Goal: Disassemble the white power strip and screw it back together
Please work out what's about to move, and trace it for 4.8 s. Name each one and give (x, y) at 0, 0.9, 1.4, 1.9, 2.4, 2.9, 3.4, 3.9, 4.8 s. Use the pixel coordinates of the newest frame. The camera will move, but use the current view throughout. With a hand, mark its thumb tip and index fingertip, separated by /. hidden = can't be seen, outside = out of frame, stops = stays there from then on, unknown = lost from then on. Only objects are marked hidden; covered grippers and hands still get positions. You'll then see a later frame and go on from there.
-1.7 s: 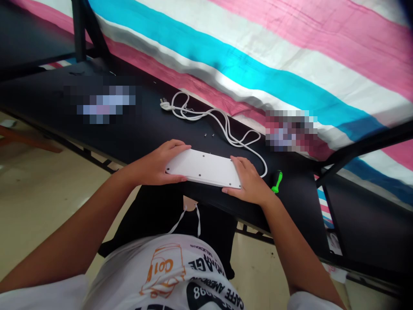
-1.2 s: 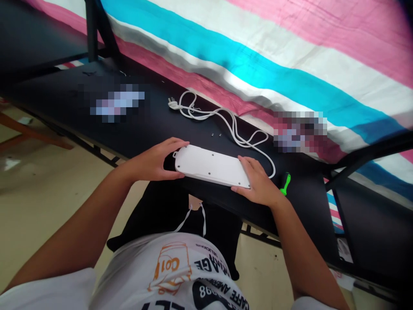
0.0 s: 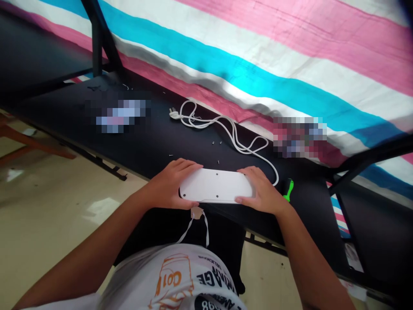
white power strip: (216, 186) (219, 184) (219, 185) (219, 184) (219, 186) (221, 184) (225, 184) (227, 183) (231, 182)
green and black screwdriver: (287, 196) (287, 196) (286, 196) (286, 192) (285, 169) (270, 163) (254, 160) (259, 160) (259, 163)
small silver screw: (218, 164) (218, 164) (218, 164) (218, 164) (218, 164) (218, 164) (218, 164) (225, 159) (220, 162)
left hand: (197, 202)/(203, 168) (199, 197)/(202, 161) (196, 197)/(203, 165) (194, 195)/(203, 165) (194, 194)/(202, 165) (194, 194)/(203, 165) (197, 194)/(211, 164) (198, 194)/(208, 158) (199, 193)/(208, 162)
right hand: (235, 198)/(237, 172) (245, 176)/(244, 164) (288, 176)/(299, 183) (283, 170)/(287, 179) (299, 161)/(300, 165) (282, 164)/(289, 158) (267, 159)/(267, 159) (273, 158)/(273, 158) (273, 160)/(273, 159)

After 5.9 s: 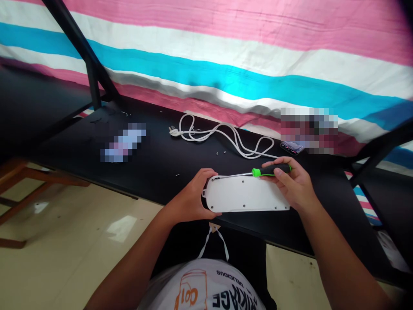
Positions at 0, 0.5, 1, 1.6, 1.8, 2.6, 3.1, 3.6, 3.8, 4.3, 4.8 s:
white power strip: (246, 194) (246, 193) (246, 194) (247, 194) (246, 194) (232, 188) stops
green and black screwdriver: (257, 173) (275, 158) (261, 149) (259, 149) (265, 148) (310, 157) (298, 159) (294, 161) (298, 161) (276, 147) (249, 154)
small silver screw: (225, 152) (225, 152) (225, 152) (226, 150) (229, 149) (271, 173) (262, 172) (258, 175) (264, 177) hidden hidden
left hand: (218, 213)/(220, 176) (217, 211)/(220, 175) (218, 214)/(223, 180) (218, 212)/(223, 179) (218, 211)/(223, 179) (209, 203)/(213, 171) stops
right hand: (275, 169)/(276, 163) (294, 150)/(296, 147) (275, 142)/(279, 143) (274, 143)/(276, 144) (283, 140)/(284, 142) (342, 136)/(335, 141) (327, 137)/(323, 142) (319, 138)/(317, 144) (325, 138)/(323, 143) (301, 138)/(297, 141) (262, 150)/(262, 150)

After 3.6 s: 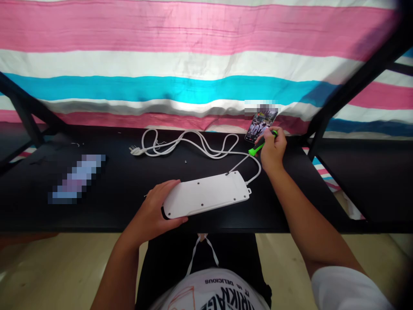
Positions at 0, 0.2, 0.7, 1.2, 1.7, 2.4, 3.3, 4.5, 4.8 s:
green and black screwdriver: (253, 152) (256, 152) (234, 144) (212, 157) (234, 148) (252, 162) (257, 162) (222, 157) (214, 157)
small silver screw: (185, 161) (185, 161) (185, 161) (187, 162) (200, 160) (233, 197) hidden hidden hidden
right hand: (265, 129)/(266, 133) (269, 127)/(270, 132) (249, 132)/(250, 135) (220, 150)/(223, 150) (250, 131)/(250, 135) (256, 139)/(257, 138) (260, 138)/(260, 139) (231, 145)/(235, 145) (227, 149)/(229, 146)

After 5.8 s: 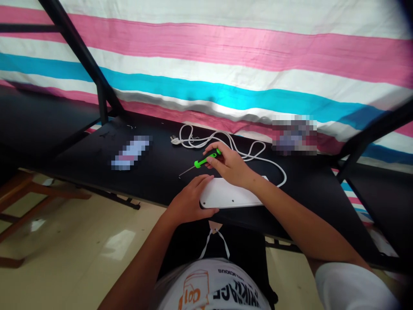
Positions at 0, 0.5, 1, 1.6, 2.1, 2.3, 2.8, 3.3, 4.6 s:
white power strip: (232, 193) (232, 192) (216, 185) (218, 180) (219, 176) (216, 175) (215, 175) (215, 176) (220, 172)
green and black screwdriver: (198, 164) (235, 152) (291, 150) (299, 159) (291, 161) (284, 167) (276, 170) (274, 170) (287, 171)
small silver screw: (179, 177) (203, 164) (255, 161) (264, 176) (258, 179) (255, 193) (245, 195) (244, 196) hidden
left hand: (215, 209)/(215, 177) (212, 206)/(213, 177) (196, 196)/(199, 169) (226, 197)/(234, 172) (229, 194)/(237, 170) (227, 192)/(235, 170) (226, 193)/(233, 170) (227, 193)/(234, 170) (230, 191)/(238, 169)
right hand: (208, 160)/(206, 154) (251, 146)/(252, 140) (308, 141)/(308, 142) (312, 147)/(314, 146) (305, 150)/(305, 148) (295, 154)/(295, 150) (285, 157)/(285, 153) (281, 156)/(283, 154) (285, 146)/(282, 155)

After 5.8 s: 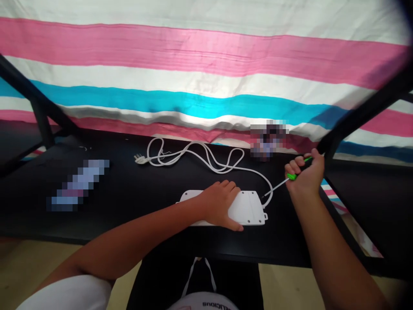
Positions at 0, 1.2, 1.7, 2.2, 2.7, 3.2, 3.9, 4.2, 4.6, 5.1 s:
green and black screwdriver: (292, 177) (272, 177) (277, 178) (270, 178) (269, 178) (271, 182) (267, 179) (269, 179) (268, 181) (266, 181)
right hand: (312, 149)/(308, 159) (298, 160)/(290, 153) (282, 168)/(294, 162) (300, 162)/(288, 155) (294, 164)/(286, 158) (282, 168)/(295, 162) (292, 165)/(282, 159) (305, 162)/(283, 155) (304, 163)/(279, 157) (298, 166)/(275, 163)

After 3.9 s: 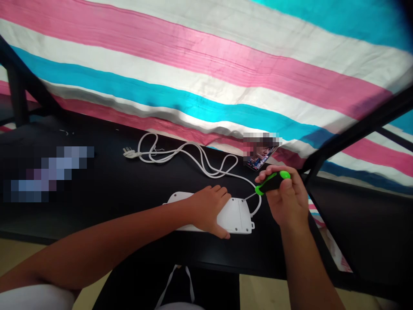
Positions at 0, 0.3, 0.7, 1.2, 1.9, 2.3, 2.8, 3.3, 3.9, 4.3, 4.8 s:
green and black screwdriver: (260, 189) (262, 190) (260, 191) (259, 191) (259, 194) (270, 190) (259, 190) (253, 192) (256, 196) (255, 198) (253, 190)
left hand: (228, 240)/(229, 203) (227, 240)/(229, 203) (227, 240)/(229, 203) (225, 238)/(228, 204) (225, 241)/(229, 204) (226, 241)/(230, 204) (226, 240)/(230, 203) (226, 241)/(230, 204) (226, 241)/(230, 204) (239, 236)/(238, 201) (266, 198)/(259, 190)
right hand: (286, 178)/(276, 171) (298, 177)/(278, 168) (297, 177)/(273, 169) (290, 180)/(269, 174) (282, 183)/(270, 175) (323, 180)/(296, 173) (305, 176)/(280, 168) (288, 184)/(270, 173) (269, 187)/(280, 178) (266, 188)/(281, 182) (264, 185)/(274, 178)

